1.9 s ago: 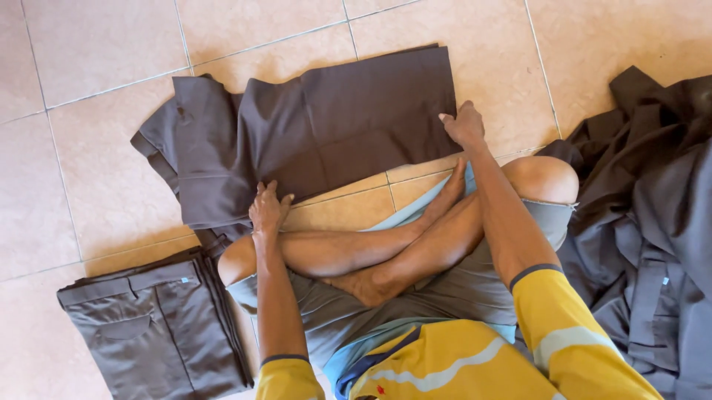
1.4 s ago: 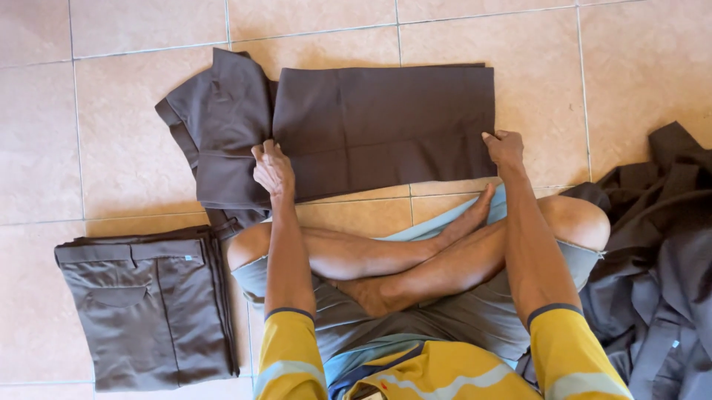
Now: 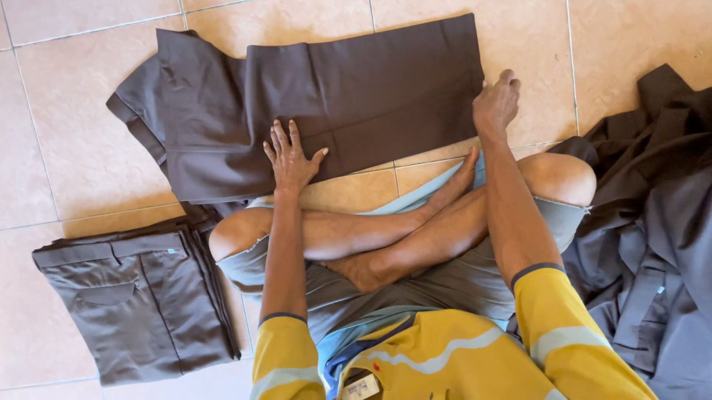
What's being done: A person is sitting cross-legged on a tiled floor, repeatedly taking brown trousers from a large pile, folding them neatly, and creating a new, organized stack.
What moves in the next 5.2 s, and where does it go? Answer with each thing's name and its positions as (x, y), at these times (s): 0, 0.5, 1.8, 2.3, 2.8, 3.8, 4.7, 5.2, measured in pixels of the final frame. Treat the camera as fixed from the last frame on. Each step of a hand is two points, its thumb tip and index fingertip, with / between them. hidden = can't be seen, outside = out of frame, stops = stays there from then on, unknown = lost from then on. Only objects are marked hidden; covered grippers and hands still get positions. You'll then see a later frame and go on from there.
brown trousers: (298, 113) (307, 109) (319, 102) (301, 103) (280, 108) (295, 108) (328, 105) (327, 105)
left hand: (328, 151)/(292, 123) (335, 153)/(293, 121) (333, 165)/(312, 136) (323, 155)/(311, 137) (320, 145)/(310, 138) (309, 156)/(298, 155) (351, 121)/(344, 117) (356, 109)/(350, 92)
right hand: (482, 86)/(495, 81) (468, 91)/(485, 71) (463, 96)/(490, 84) (474, 93)/(475, 87) (436, 96)/(444, 94) (436, 100)/(444, 98) (485, 91)/(494, 96) (480, 93)/(493, 97)

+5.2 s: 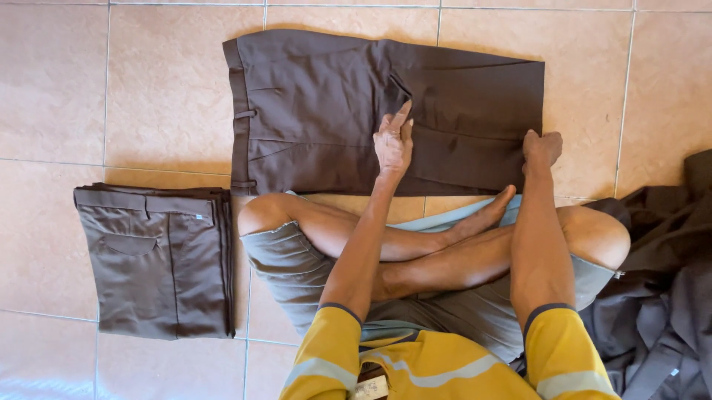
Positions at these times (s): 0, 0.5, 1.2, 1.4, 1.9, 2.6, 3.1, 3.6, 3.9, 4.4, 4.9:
brown trousers: (378, 111) (380, 114) (395, 127) (336, 124) (348, 117) (381, 116) (386, 110) (383, 111) (379, 110) (386, 113) (358, 112)
left hand: (406, 120)/(404, 103) (390, 144)/(383, 131) (392, 166)/(411, 160) (369, 169)/(394, 166) (370, 167)/(388, 170) (359, 152)/(332, 128) (364, 152)/(336, 128) (363, 148)/(333, 124) (361, 154)/(331, 128) (330, 142)/(304, 137) (304, 101)/(290, 95)
right hand: (528, 130)/(540, 136) (527, 130)/(541, 135) (501, 76)/(521, 96) (316, 87)/(322, 82) (425, 148)/(437, 149) (402, 156)/(417, 133) (365, 114)/(377, 86) (455, 69)/(479, 57) (409, 145)/(428, 120) (416, 150)/(437, 126) (417, 157)/(433, 134)

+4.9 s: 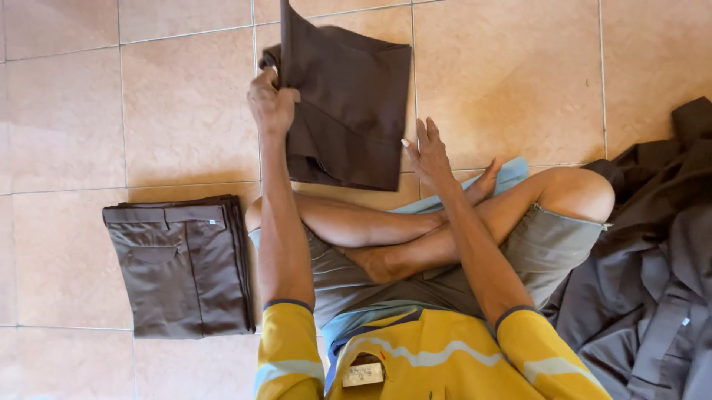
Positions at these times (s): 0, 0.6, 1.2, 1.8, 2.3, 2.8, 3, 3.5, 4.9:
brown trousers: (343, 106) (361, 111) (367, 102) (369, 101) (391, 100) (390, 101) (391, 96) (388, 96) (357, 109)
left hand: (293, 101)/(280, 96) (404, 175)/(399, 156) (347, 173)/(342, 165) (347, 170)/(344, 164) (343, 169)/(338, 167) (335, 152)/(336, 157) (308, 116)/(303, 122) (297, 106)/(297, 106) (345, 144)/(316, 132)
right hand: (405, 143)/(418, 120) (402, 143)/(406, 153) (418, 151)/(436, 147) (436, 143)/(446, 143) (414, 145)/(434, 130) (379, 193)/(375, 177) (384, 197)/(375, 180) (388, 195)/(375, 178) (432, 138)/(448, 133)

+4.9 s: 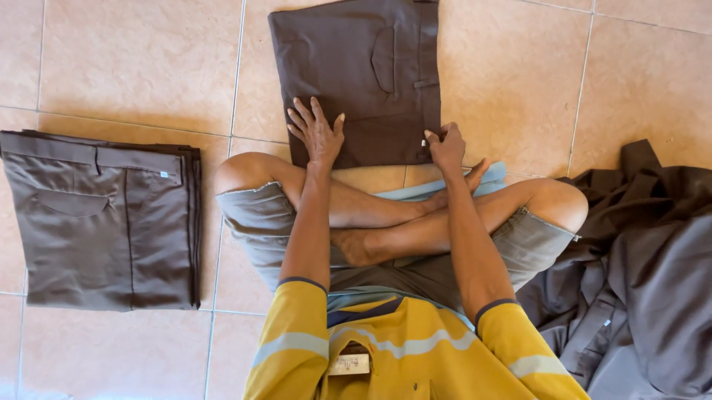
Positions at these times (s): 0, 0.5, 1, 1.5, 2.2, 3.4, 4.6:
brown trousers: (359, 83) (362, 86) (369, 97) (374, 93) (376, 90) (378, 95) (24, 230)
left hand: (342, 118)/(312, 99) (360, 124)/(314, 96) (351, 124)/(317, 97) (348, 125)/(315, 97) (330, 117)/(311, 96) (316, 115)/(299, 111) outside
right hand: (427, 130)/(443, 129) (397, 129)/(409, 107) (421, 134)/(435, 135) (429, 124)/(438, 134) (402, 130)/(417, 109) (431, 115)/(446, 120) (47, 131)/(70, 135)

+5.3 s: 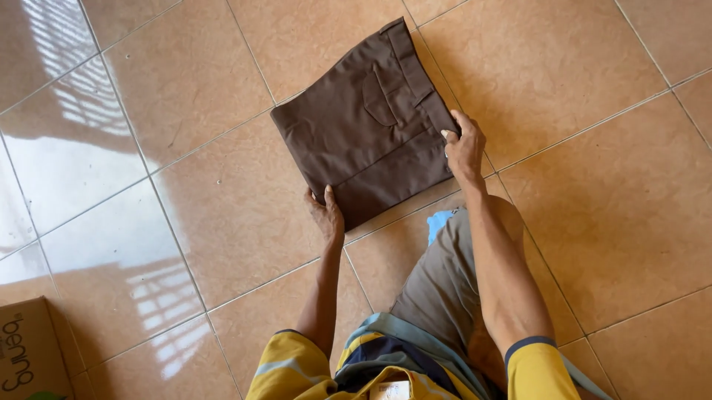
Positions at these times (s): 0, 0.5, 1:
brown trousers: (369, 128) (453, 118) (187, 193)
left hand: (325, 188)/(309, 185) (389, 163)/(368, 158) (249, 212)/(207, 219)
right hand: (447, 135)/(448, 114) (523, 149)/(540, 131) (355, 100)/(375, 70)

